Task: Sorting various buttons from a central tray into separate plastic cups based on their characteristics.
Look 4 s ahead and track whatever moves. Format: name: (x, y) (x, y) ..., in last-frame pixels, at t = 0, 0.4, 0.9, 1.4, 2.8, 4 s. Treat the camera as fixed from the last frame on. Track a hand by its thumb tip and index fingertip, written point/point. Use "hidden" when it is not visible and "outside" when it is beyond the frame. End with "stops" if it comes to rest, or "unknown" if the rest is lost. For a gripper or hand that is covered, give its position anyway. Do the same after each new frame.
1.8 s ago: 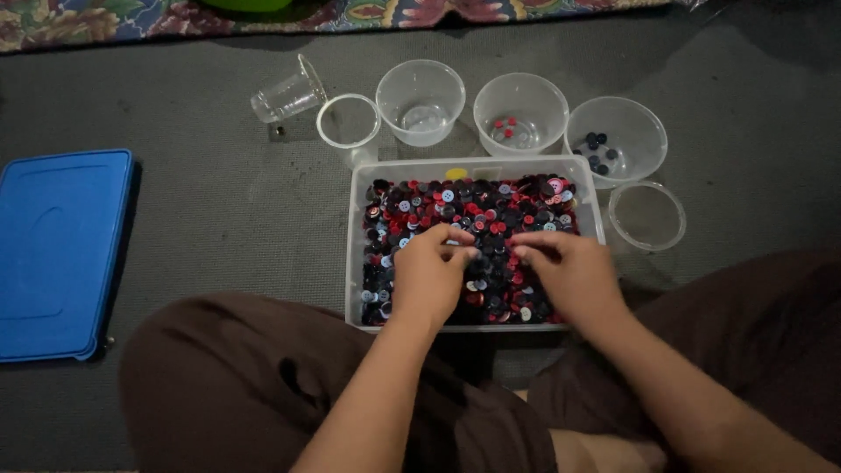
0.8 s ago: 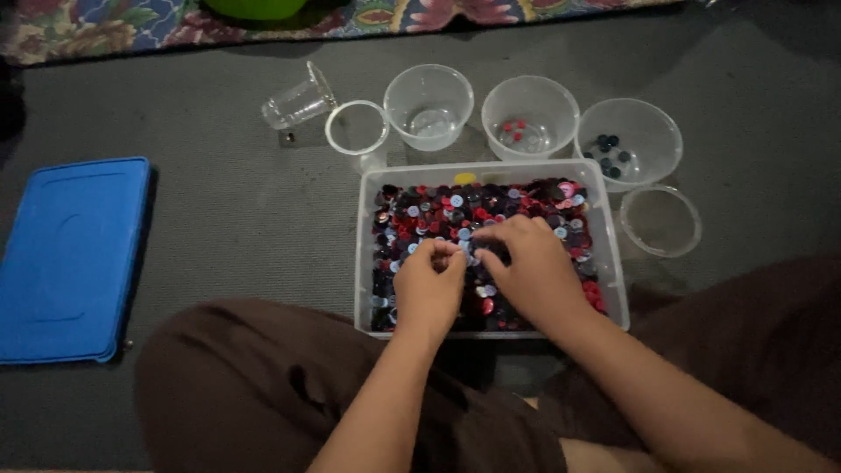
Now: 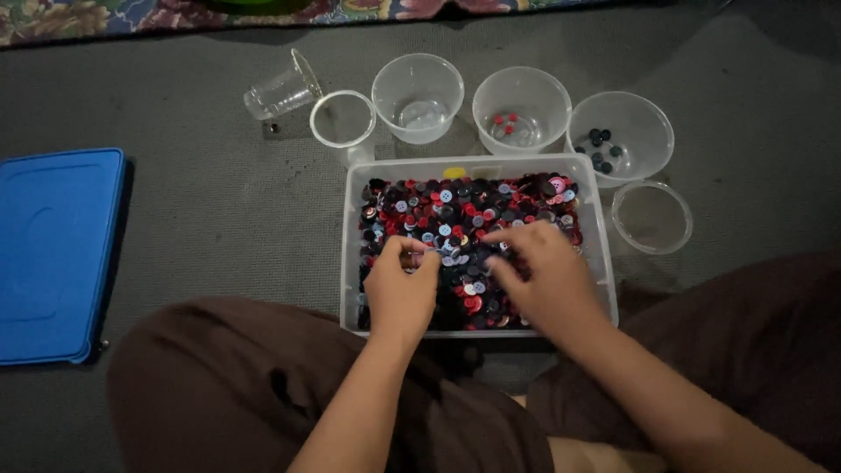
left hand: (426, 259)/(425, 255) (440, 225)/(440, 220) (438, 171)/(423, 144) (426, 170)/(417, 144) (444, 275)/(446, 260) (437, 243)/(437, 230)
right hand: (492, 266)/(486, 241) (482, 277)/(481, 270) (474, 274)/(470, 259) (478, 253)/(472, 244) (464, 286)/(462, 276) (501, 245)/(483, 239)

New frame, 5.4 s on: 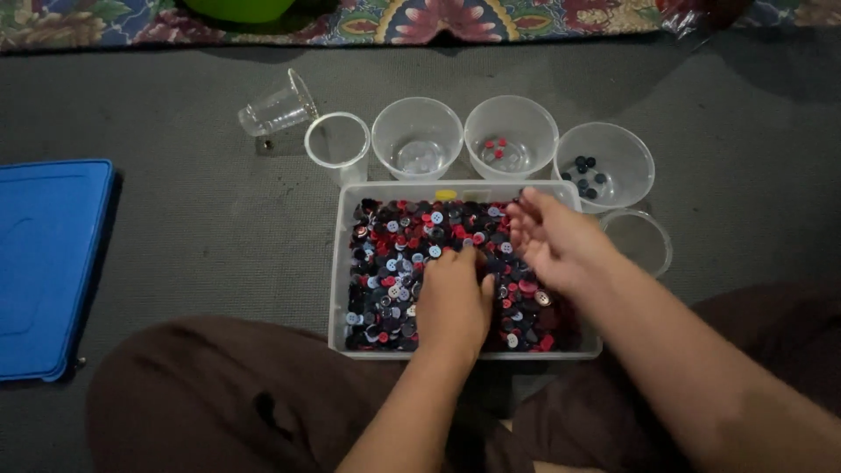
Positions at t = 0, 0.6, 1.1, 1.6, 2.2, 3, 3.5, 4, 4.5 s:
dark button: hidden hidden (483, 261) (511, 256) (504, 257) (572, 173) hidden hidden hidden
left hand: (490, 283)/(482, 272) (486, 275)/(487, 271) (479, 271)/(473, 265) (482, 257)/(478, 252) (480, 258)/(477, 255) (467, 283)/(470, 275) (465, 269)/(470, 264) (473, 261)/(474, 250) (462, 286)/(456, 274)
right hand: (533, 188)/(524, 202) (598, 180)/(567, 183) (489, 270)/(490, 256) (518, 260)/(515, 250) (512, 259)/(512, 249) (591, 174)/(589, 177) (544, 196)/(538, 182) (490, 267)/(488, 252) (515, 239)/(511, 239)

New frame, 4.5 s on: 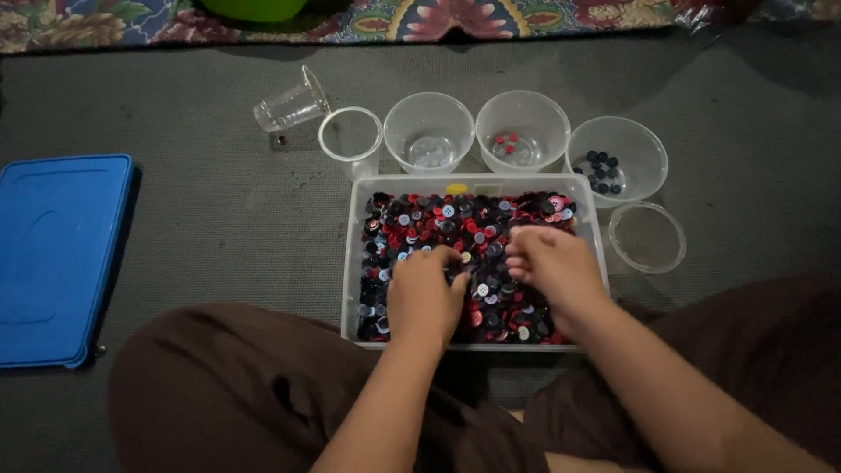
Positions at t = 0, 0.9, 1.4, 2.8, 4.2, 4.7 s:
black button: hidden hidden (481, 266) (530, 196) hidden hidden
dark gray button: hidden hidden hidden hidden (490, 255) (513, 250)
left hand: (465, 280)/(459, 268) (461, 264)/(462, 268) (473, 271)/(472, 264) (474, 291)/(477, 277) (486, 271)/(487, 268) (467, 264)/(470, 265)
right hand: (516, 234)/(512, 234) (525, 200)/(522, 205) (490, 275)/(489, 257) (544, 196)/(536, 189) (502, 278)/(500, 251) (517, 257)/(521, 239)

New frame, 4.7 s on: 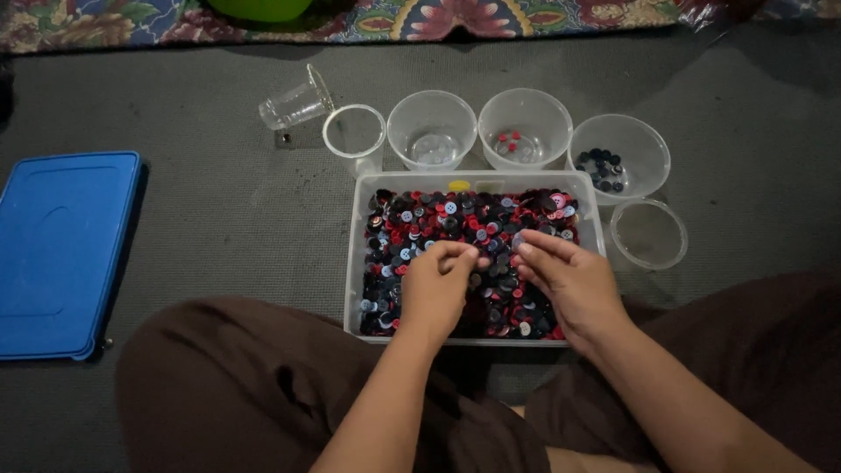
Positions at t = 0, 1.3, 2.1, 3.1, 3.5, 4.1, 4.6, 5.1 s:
gray-blue button: hidden hidden hidden hidden (508, 232) (494, 238) (497, 243) (455, 221)
left hand: (472, 256)/(475, 256) (450, 244)/(428, 241) (441, 238)/(452, 233) (475, 234)/(486, 230) (493, 253)/(484, 256) (493, 248)/(490, 244) (488, 252)/(486, 237) (448, 231)/(451, 229)
right hand: (522, 248)/(526, 232) (501, 267)/(500, 229) (516, 263)/(504, 246) (500, 222)/(497, 209) (516, 241)/(512, 226) (503, 241)/(504, 228) (508, 243)/(505, 232) (473, 229)/(470, 210)

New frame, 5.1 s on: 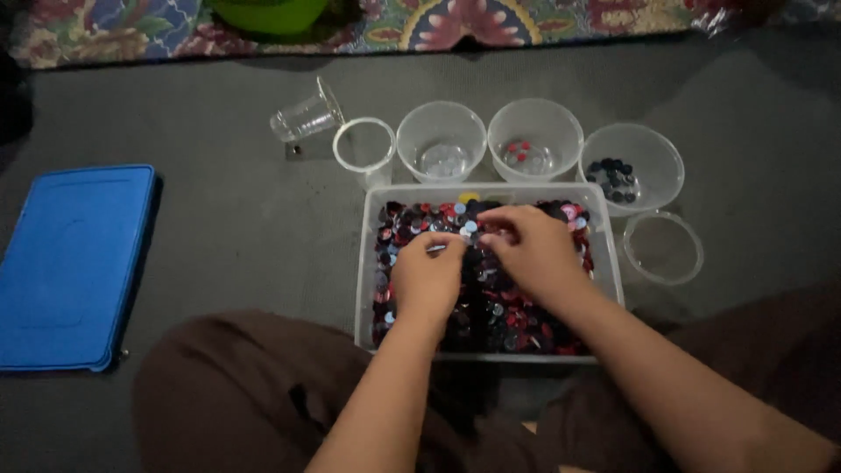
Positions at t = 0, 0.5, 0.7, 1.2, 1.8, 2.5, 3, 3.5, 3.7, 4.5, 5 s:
gray-blue button: (467, 238) (452, 185) (451, 173) hidden hidden hidden hidden hidden hidden hidden hidden
dark blue button: hidden hidden hidden hidden (523, 256) (519, 247) (527, 238) (532, 233) (514, 220) (446, 174) (446, 174)
left hand: (459, 248)/(463, 246) (449, 193)/(447, 192) (444, 172)/(442, 176) (501, 254)/(503, 245) (498, 258)/(500, 256) (489, 266)/(488, 264) (488, 282)/(480, 269) (486, 289)/(489, 277) (485, 287)/(488, 280) (482, 290)/(482, 278) (487, 303)/(488, 296)
right hand: (485, 245)/(482, 226) (493, 266)/(490, 258) (504, 265)/(500, 254) (514, 259)/(505, 246) (531, 263)/(524, 247) (524, 252)/(522, 238) (533, 240)/(537, 226) (538, 237)/(539, 227) (512, 222)/(510, 222) (499, 240)/(500, 233) (513, 298)/(508, 286)

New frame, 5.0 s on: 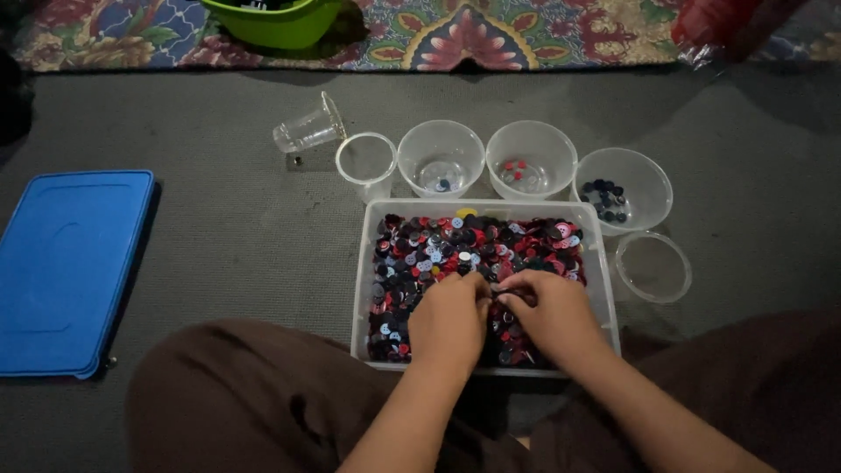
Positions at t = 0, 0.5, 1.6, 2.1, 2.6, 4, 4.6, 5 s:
black button: hidden hidden (503, 270) (522, 256) (525, 248) (593, 188) hidden hidden
left hand: (484, 307)/(485, 301) (492, 283)/(489, 282) (483, 277)/(484, 274) (488, 266)/(483, 267) (494, 256)/(492, 247) (508, 280)/(510, 273) (506, 281)/(507, 277) (487, 275)/(482, 267)
right hand: (509, 303)/(505, 292) (510, 292)/(505, 283) (514, 287)/(507, 273) (524, 260)/(514, 252) (535, 251)/(524, 241) (599, 196)/(610, 191) (488, 199)/(494, 189) (456, 171)/(454, 162)

